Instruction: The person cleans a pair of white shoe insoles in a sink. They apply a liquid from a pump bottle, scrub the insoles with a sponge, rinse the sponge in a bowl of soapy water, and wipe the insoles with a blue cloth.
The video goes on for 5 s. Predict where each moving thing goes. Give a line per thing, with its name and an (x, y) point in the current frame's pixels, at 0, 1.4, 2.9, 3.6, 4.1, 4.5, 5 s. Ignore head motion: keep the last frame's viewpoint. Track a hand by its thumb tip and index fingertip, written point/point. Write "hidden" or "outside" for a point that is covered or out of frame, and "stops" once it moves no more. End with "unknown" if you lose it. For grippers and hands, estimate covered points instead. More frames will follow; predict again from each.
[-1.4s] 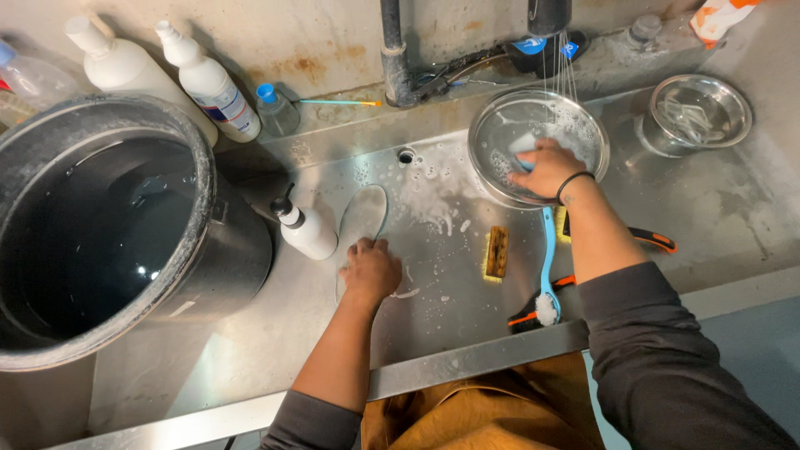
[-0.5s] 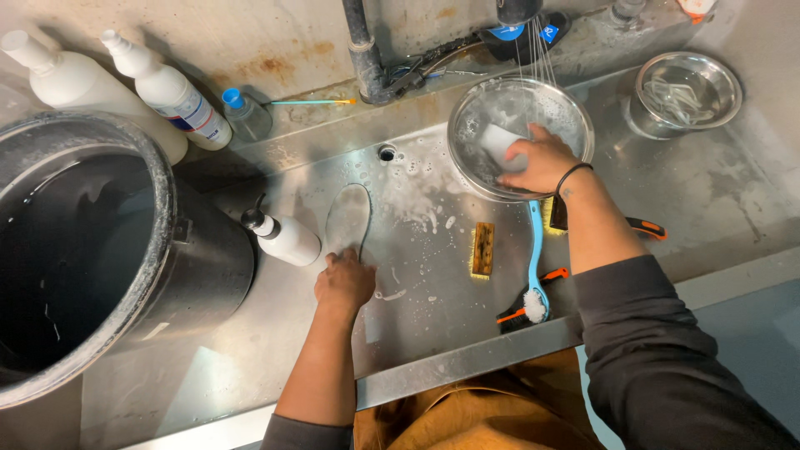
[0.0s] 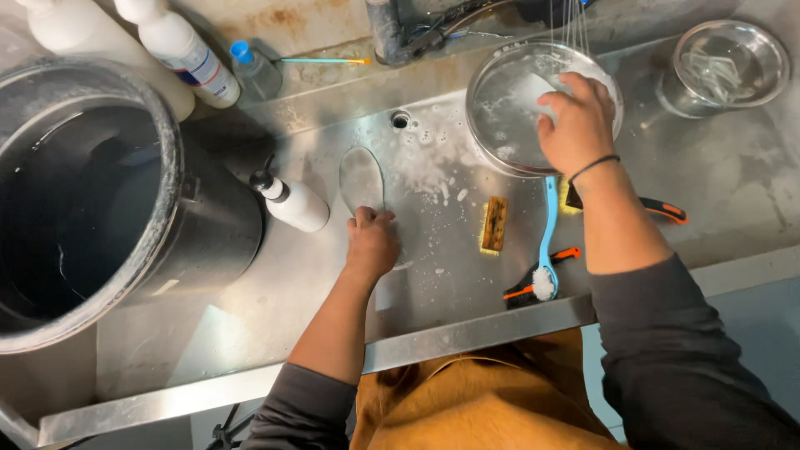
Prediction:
white shoe insole: (364, 198) (394, 245) (395, 243) (393, 252) (396, 243) stops
wooden scrub brush with yellow bristles: (494, 225) (400, 232) (401, 245) (395, 214) (401, 247) (403, 244) (411, 212)
white sponge: (536, 96) hidden (493, 104) stops
left hand: (389, 242)/(387, 223) (376, 288)/(374, 243) (376, 291)/(377, 249) (376, 292)/(377, 244) stops
right hand: (544, 119)/(543, 105) (396, 261)/(389, 220) (395, 275)/(379, 240) (386, 245)/(384, 208) (392, 276)/(382, 243) (394, 277)/(386, 243) (404, 238)/(398, 205)

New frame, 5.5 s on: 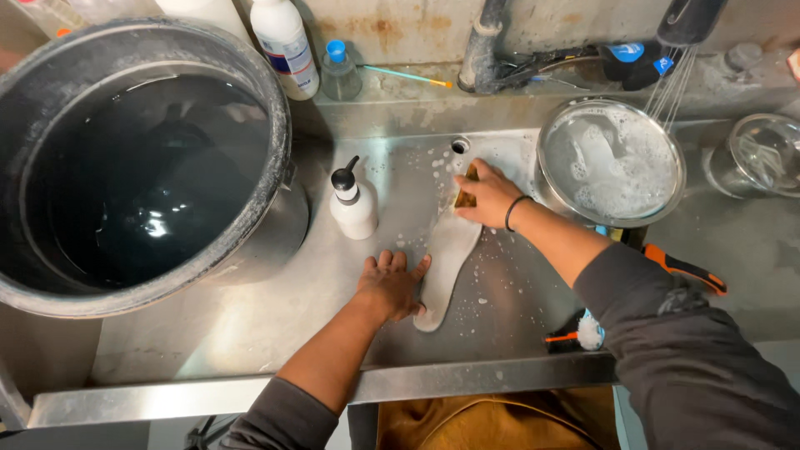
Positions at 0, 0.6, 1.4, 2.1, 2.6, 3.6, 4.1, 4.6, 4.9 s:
wooden scrub brush with yellow bristles: (466, 188) (437, 253) (597, 163) (427, 276) (434, 252) (466, 208) (453, 233) (443, 279) (476, 211)
left hand: (423, 311)/(425, 260) (420, 308)/(425, 259) (431, 312)/(446, 274) (438, 342)/(422, 336) (437, 337)/(424, 329) (435, 335)/(423, 319) (438, 333)/(423, 321) (441, 340)/(425, 326) (437, 337)/(427, 315)
right hand: (456, 213)/(457, 179) (430, 285)/(421, 249) (576, 168)/(601, 143) (430, 304)/(412, 273) (425, 282)/(413, 251) (451, 231)/(456, 199) (441, 260)/(441, 226) (438, 307)/(424, 275) (461, 233)/(466, 205)

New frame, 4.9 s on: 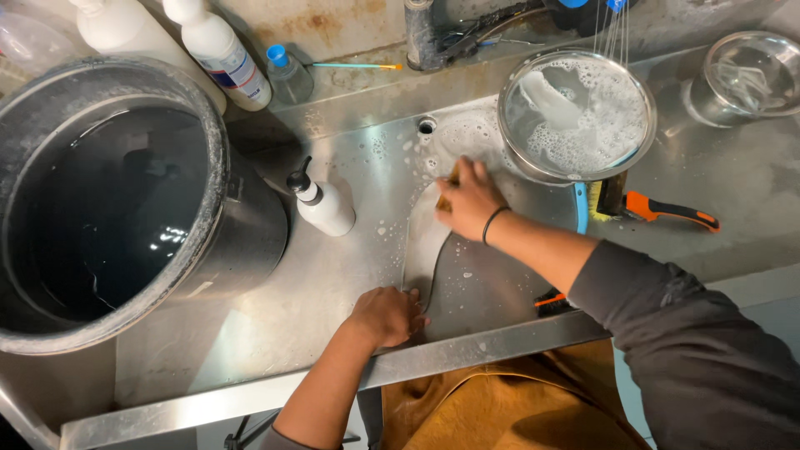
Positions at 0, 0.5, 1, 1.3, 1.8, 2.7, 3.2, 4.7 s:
wooden scrub brush with yellow bristles: (450, 189) (419, 244) (422, 251) (414, 220) (406, 254) (413, 253) (417, 224) (457, 234)
left hand: (425, 318)/(416, 299) (422, 317)/(413, 299) (429, 323)/(412, 311) (427, 322)/(415, 307) (423, 317)/(412, 312) (423, 320)/(409, 317) (426, 312)/(412, 314) (431, 315)/(435, 311)
right hand: (437, 213)/(440, 184) (410, 272)/(404, 239) (423, 283)/(403, 255) (409, 250)/(399, 220) (410, 280)/(392, 258) (418, 281)/(399, 258) (409, 247)/(404, 221) (452, 265)/(443, 230)

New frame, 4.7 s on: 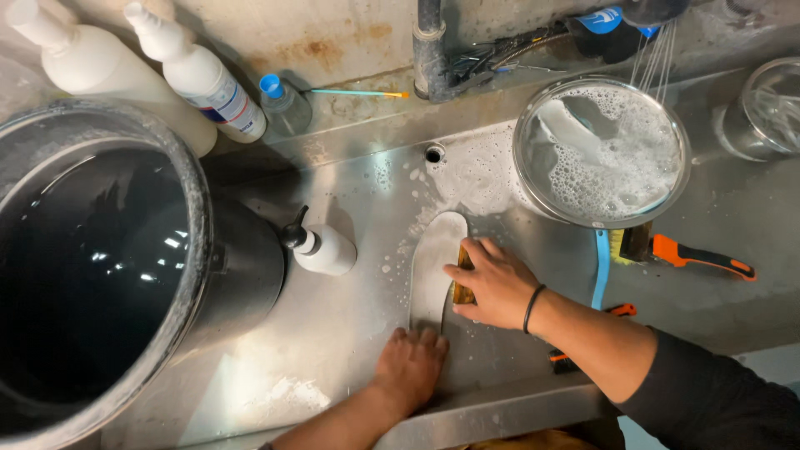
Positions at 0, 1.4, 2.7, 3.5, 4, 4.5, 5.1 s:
white shoe insole: (432, 275) (432, 284) (432, 281) (455, 211) (435, 291) (441, 283) (420, 294)
wooden scrub brush with yellow bristles: (464, 275) (472, 271) (588, 159) (453, 220) (445, 312) (476, 263) (446, 262)
left hand: (434, 359)/(438, 353) (445, 383)/(435, 349) (433, 303)/(422, 274) (412, 317)/(415, 264) (413, 288)/(424, 262) (416, 293)/(405, 273) (399, 330)/(405, 296)
right hand: (458, 310)/(448, 270) (459, 304)/(455, 256) (553, 177)/(587, 137) (441, 241)/(452, 195) (458, 340)/(423, 291) (466, 285)/(469, 240) (439, 294)/(436, 245)

